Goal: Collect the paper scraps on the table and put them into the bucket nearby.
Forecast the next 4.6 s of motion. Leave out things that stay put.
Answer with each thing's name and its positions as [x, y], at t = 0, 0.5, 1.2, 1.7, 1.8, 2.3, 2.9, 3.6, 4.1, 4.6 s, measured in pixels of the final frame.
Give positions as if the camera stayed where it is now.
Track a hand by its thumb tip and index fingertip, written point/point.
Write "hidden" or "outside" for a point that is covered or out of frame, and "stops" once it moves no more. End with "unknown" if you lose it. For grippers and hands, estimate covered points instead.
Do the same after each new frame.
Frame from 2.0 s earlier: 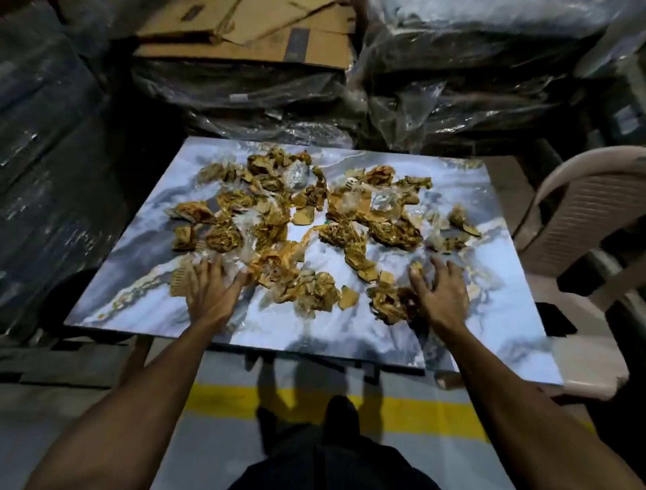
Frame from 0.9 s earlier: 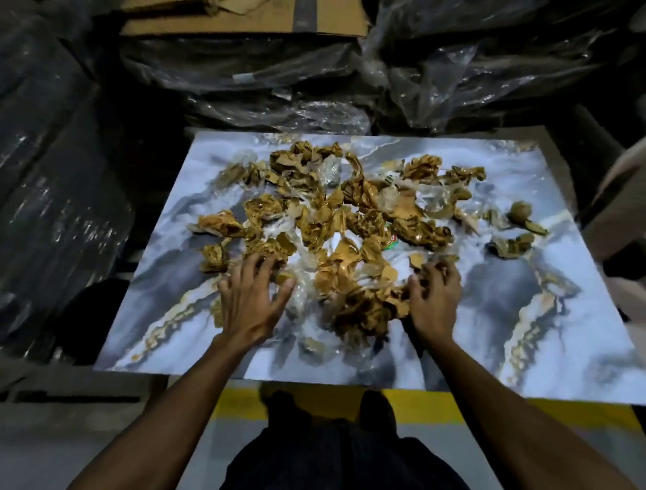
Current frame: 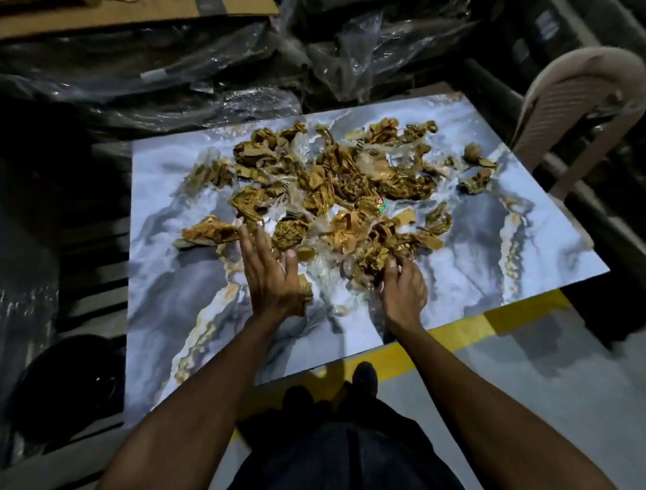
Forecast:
bunch of brown paper and plastic scraps: [348, 248] [351, 241] [371, 231] [380, 236] [380, 232] [392, 224] [381, 240] [366, 242] [374, 246] [377, 245]
left hand: [291, 250]/[259, 224] [322, 291]/[314, 258] [368, 270]/[348, 233] [369, 250]/[340, 227] [370, 247]/[342, 225] [372, 245]/[337, 223] [325, 250]/[285, 244] [356, 276]/[314, 243] [408, 286]/[369, 234] [347, 265]/[307, 243]
right hand: [392, 262]/[403, 254] [358, 299]/[371, 258] [450, 217]/[455, 211] [479, 147]/[490, 143] [469, 144]/[470, 143] [441, 158]/[437, 152] [423, 200]/[425, 185] [406, 246]/[428, 235] [422, 232]/[413, 230] [474, 197]/[478, 197]

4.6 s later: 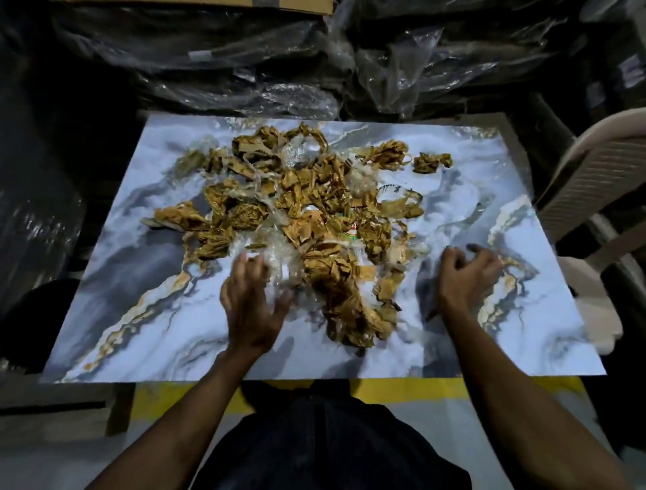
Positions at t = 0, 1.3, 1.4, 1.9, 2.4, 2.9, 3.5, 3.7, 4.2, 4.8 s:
bunch of brown paper and plastic scraps: [333, 273] [327, 247] [328, 246] [324, 227] [257, 222] [146, 215] outside outside outside [51, 323]
left hand: [288, 287]/[259, 253] [323, 229]/[320, 226] [328, 229]/[323, 222] [316, 197]/[314, 197] [236, 193]/[231, 184] [101, 188]/[105, 183] outside outside outside [2, 319]/[33, 311]
right hand: [454, 248]/[465, 249] [330, 230]/[336, 221] [328, 231]/[335, 222] [320, 207]/[340, 196] [245, 201]/[281, 185] [119, 188]/[145, 167] outside outside outside [24, 304]/[44, 308]

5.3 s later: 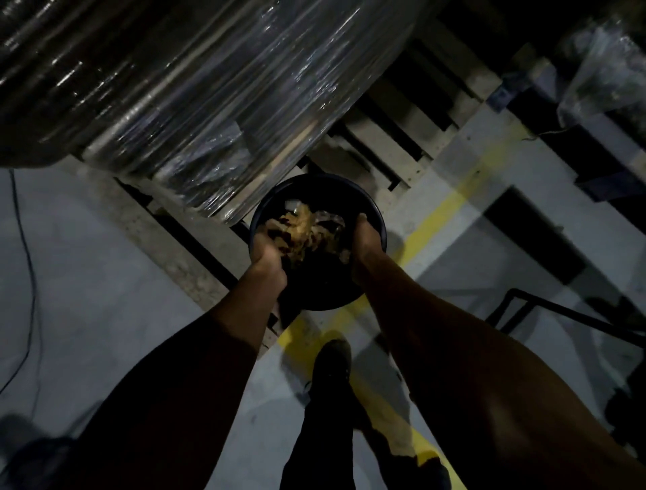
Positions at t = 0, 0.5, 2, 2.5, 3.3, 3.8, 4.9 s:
left hand: [269, 230]/[288, 230] [323, 239]/[331, 236] unknown
right hand: [357, 216]/[343, 228] [405, 249]/[392, 260] unknown

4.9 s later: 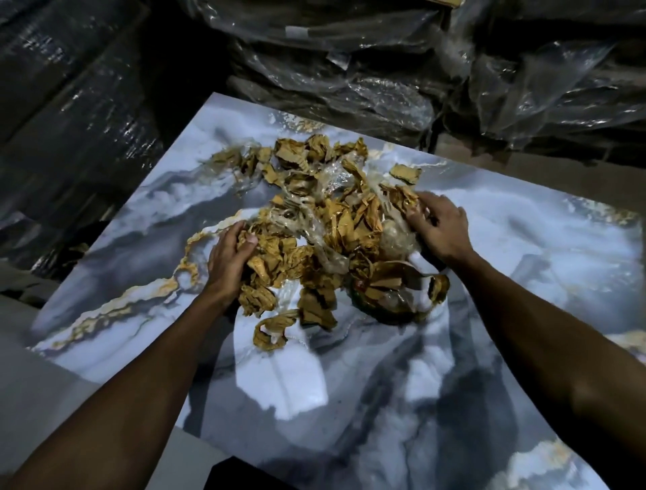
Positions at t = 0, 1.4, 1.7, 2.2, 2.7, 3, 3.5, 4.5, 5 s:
bunch of brown paper and plastic scraps: [328, 253] [308, 291] [309, 286] [299, 277] [225, 293] [174, 275] [98, 245] outside [20, 224]
left hand: [253, 233]/[246, 216] [290, 255]/[284, 236] [300, 250]/[294, 237] [288, 244]/[283, 234] [190, 254]/[198, 233] [131, 236]/[138, 221] [39, 209]/[59, 198] outside outside
right hand: [412, 209]/[413, 196] [340, 244]/[345, 234] [324, 241]/[321, 243] [310, 244]/[307, 238] [225, 246]/[240, 234] [158, 229]/[174, 219] [78, 197]/[79, 200] outside [9, 196]/[15, 199]

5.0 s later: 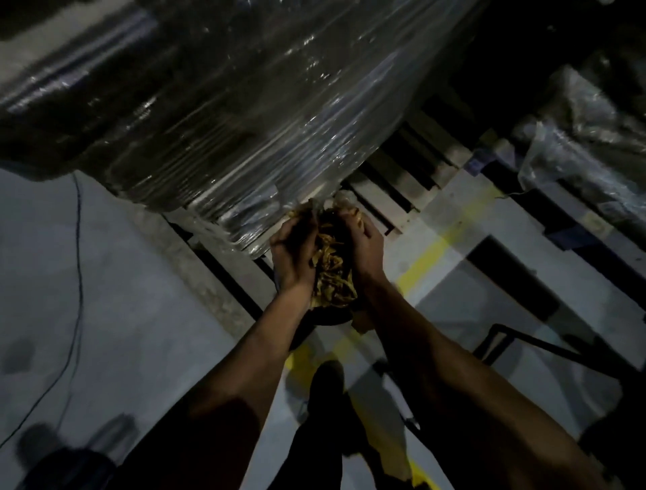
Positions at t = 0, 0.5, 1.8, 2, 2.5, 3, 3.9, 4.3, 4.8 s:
bunch of brown paper and plastic scraps: [331, 258] [324, 263] [325, 272] stops
left hand: [313, 222]/[316, 216] [314, 231]/[307, 228] [332, 273]/[337, 274] [370, 299]/[374, 303] outside outside outside outside outside
right hand: [343, 217]/[336, 215] [335, 226]/[332, 227] [382, 274]/[372, 282] [431, 304]/[417, 308] outside unknown

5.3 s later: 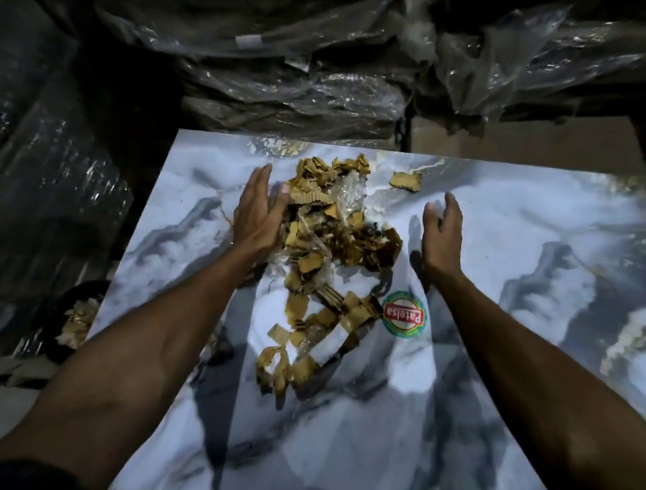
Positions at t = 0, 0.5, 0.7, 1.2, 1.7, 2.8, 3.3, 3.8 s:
bunch of cardboard and plastic scraps: [325, 248] [327, 261] [333, 274] [324, 323] [321, 317] [316, 331] [322, 332] [330, 333]
left hand: [285, 187]/[268, 165] [340, 196]/[320, 167] [342, 224]/[327, 193] [328, 286]/[323, 247] [318, 211]/[309, 192] [246, 282]/[248, 275] [237, 305]/[230, 273] [296, 296]/[293, 266]
right hand: [431, 205]/[447, 195] [359, 173]/[361, 158] [355, 210]/[358, 191] [350, 276]/[361, 250] [381, 243]/[391, 222] [387, 297]/[393, 281] [401, 300]/[409, 271] [350, 290]/[358, 263]

